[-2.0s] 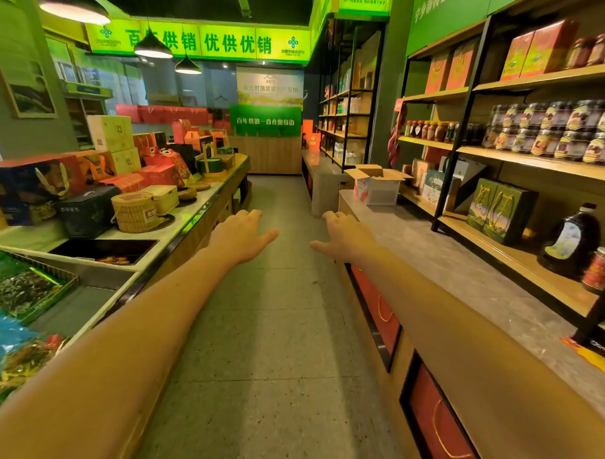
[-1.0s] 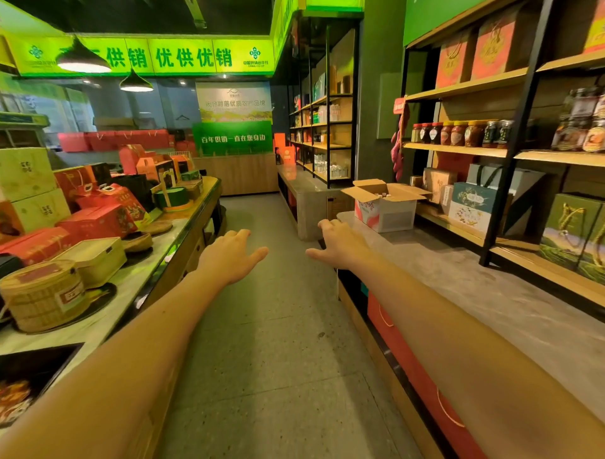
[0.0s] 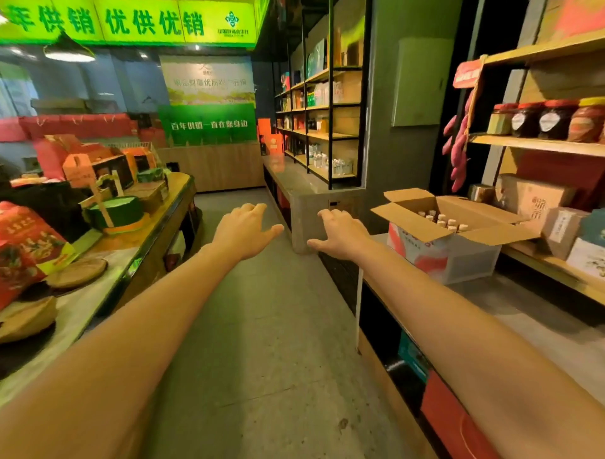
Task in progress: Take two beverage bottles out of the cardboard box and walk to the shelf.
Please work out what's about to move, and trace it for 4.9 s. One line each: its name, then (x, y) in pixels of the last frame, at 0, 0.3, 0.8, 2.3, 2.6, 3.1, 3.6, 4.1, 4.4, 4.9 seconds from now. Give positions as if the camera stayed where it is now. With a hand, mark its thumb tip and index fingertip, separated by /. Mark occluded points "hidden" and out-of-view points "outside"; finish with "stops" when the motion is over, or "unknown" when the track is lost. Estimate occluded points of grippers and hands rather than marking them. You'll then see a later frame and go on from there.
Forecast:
Nescafé coffee bottle: hidden hidden hidden (439, 222) (440, 226) (439, 226) (438, 204) (410, 143) (361, 131) (281, 132)
Nescafé coffee bottle: hidden hidden hidden (447, 225) (447, 229) (447, 229) (447, 207) (419, 142) (371, 128) (294, 129)
left hand: (282, 224)/(262, 202) (299, 198)/(287, 184) (345, 172)/(337, 163) (444, 219)/(445, 218) (443, 228)/(443, 228) (441, 227)/(442, 227) (445, 204)/(447, 202) (416, 134)/(417, 134) (365, 121)/(367, 125) (283, 122)/(283, 124)
right hand: (307, 240)/(320, 212) (315, 209)/(325, 191) (355, 180)/(362, 168) (450, 219)/(461, 223) (445, 227)/(454, 234) (445, 231)/(452, 233) (447, 206)/(456, 209) (421, 133)/(423, 134) (372, 121)/(371, 122) (289, 120)/(291, 122)

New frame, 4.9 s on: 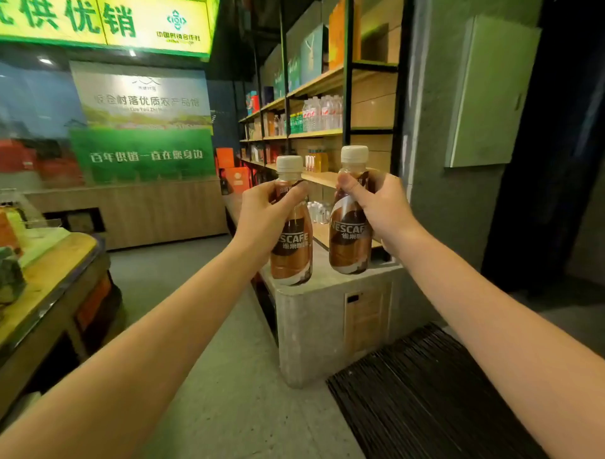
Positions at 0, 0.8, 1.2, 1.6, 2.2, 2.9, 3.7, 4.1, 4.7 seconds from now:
Nescafé coffee bottle: (290, 225) (162, 181) (192, 170) (232, 166) (280, 160) (305, 161) (314, 163) (325, 164) (323, 161)
Nescafé coffee bottle: (351, 215) (196, 174) (218, 170) (250, 167) (290, 161) (306, 159) (315, 162) (325, 163) (326, 161)
left hand: (298, 184)/(300, 190) (166, 161)/(164, 163) (197, 157)/(196, 158) (237, 156)/(237, 158) (283, 153)/(285, 154) (312, 156)/(315, 156) (316, 172)/(321, 171) (326, 173)/(331, 174) (324, 169)/(328, 171)
right hand: (328, 174)/(332, 180) (184, 155)/(186, 157) (209, 155)/(213, 156) (247, 155)/(250, 156) (290, 153)/(293, 155) (313, 155)/(315, 155) (316, 172)/(325, 171) (326, 173)/(333, 175) (326, 173)/(338, 173)

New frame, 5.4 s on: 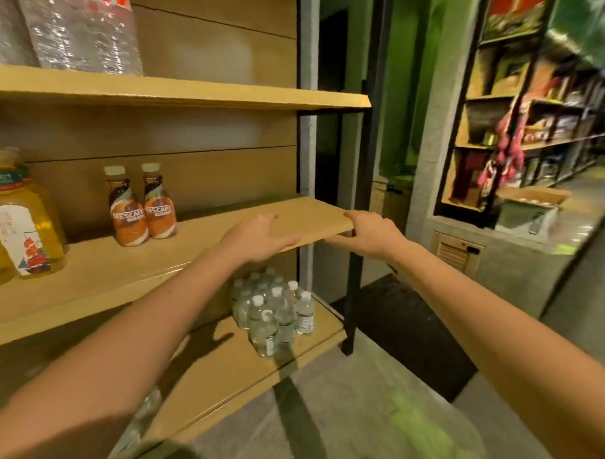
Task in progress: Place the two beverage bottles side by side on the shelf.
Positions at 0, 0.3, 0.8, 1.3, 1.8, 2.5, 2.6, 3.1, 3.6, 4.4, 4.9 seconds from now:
left hand: (308, 234)/(285, 210) (477, 248)/(445, 216) outside outside outside outside outside/(593, 160) (559, 168)/(545, 166) (532, 192)/(518, 191) (520, 209)/(511, 209) (520, 210)/(517, 208)
right hand: (328, 235)/(347, 210) (500, 246)/(520, 218) outside outside outside outside outside (561, 170)/(556, 165) (532, 191)/(524, 190) (518, 207)/(512, 206) (519, 209)/(512, 209)

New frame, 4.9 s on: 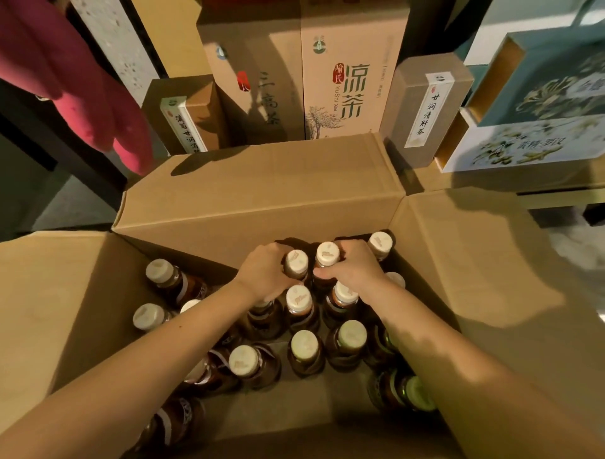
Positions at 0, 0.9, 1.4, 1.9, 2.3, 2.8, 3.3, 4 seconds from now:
Nescafé coffee bottle: (297, 276) (129, 175) hidden hidden hidden hidden hidden hidden
Nescafé coffee bottle: (325, 271) (219, 120) hidden hidden hidden hidden hidden hidden
left hand: (304, 278)/(301, 267) (109, 83)/(124, 61) unknown
right hand: (314, 270)/(324, 248) (157, 6)/outside unknown

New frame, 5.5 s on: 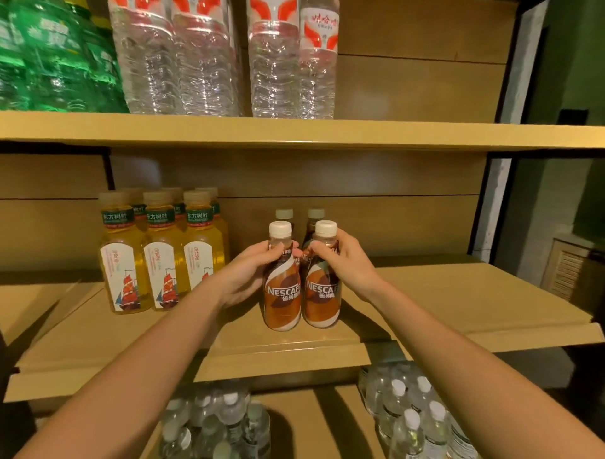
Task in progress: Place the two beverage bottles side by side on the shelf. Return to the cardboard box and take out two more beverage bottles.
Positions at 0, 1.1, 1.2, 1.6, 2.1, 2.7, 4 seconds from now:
Nescafé coffee bottle: (282, 280) (285, 263) (284, 262) (283, 259) (284, 264) hidden hidden
Nescafé coffee bottle: (322, 278) (317, 260) (317, 259) (315, 257) (317, 263) hidden hidden
left hand: (288, 247)/(299, 246) (294, 293)/(263, 280) (295, 292)/(263, 279) (296, 289)/(267, 278) (347, 337)/(320, 290) unknown
right hand: (308, 243)/(312, 233) (305, 293)/(333, 273) (304, 293)/(332, 273) (302, 291)/(329, 273) (365, 325)/(388, 282) unknown

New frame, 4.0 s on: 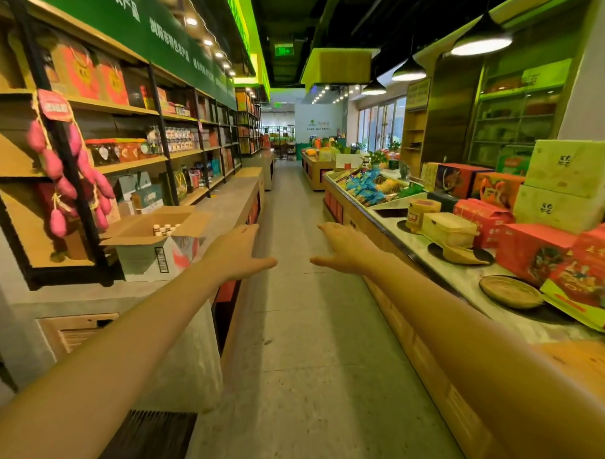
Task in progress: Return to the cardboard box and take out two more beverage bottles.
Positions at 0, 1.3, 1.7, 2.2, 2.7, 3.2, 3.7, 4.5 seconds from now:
Nescafé coffee bottle: hidden hidden (155, 247) (155, 247) (155, 247) (156, 249) (154, 246) (152, 205)
Nescafé coffee bottle: hidden hidden (159, 244) (159, 244) (159, 244) (159, 246) (158, 245) (155, 200)
left hand: (277, 255)/(257, 220) (201, 186)/(186, 180) (169, 194)/(151, 190) (159, 231)/(141, 232) (156, 245)/(139, 247) (157, 250)/(150, 255) (154, 247)/(145, 251) (144, 204)/(138, 205)
right hand: (306, 255)/(316, 219) (215, 184)/(214, 174) (176, 193)/(168, 187) (160, 227)/(147, 225) (156, 245)/(144, 244) (158, 249)/(150, 251) (157, 249)/(149, 251) (149, 205)/(144, 202)

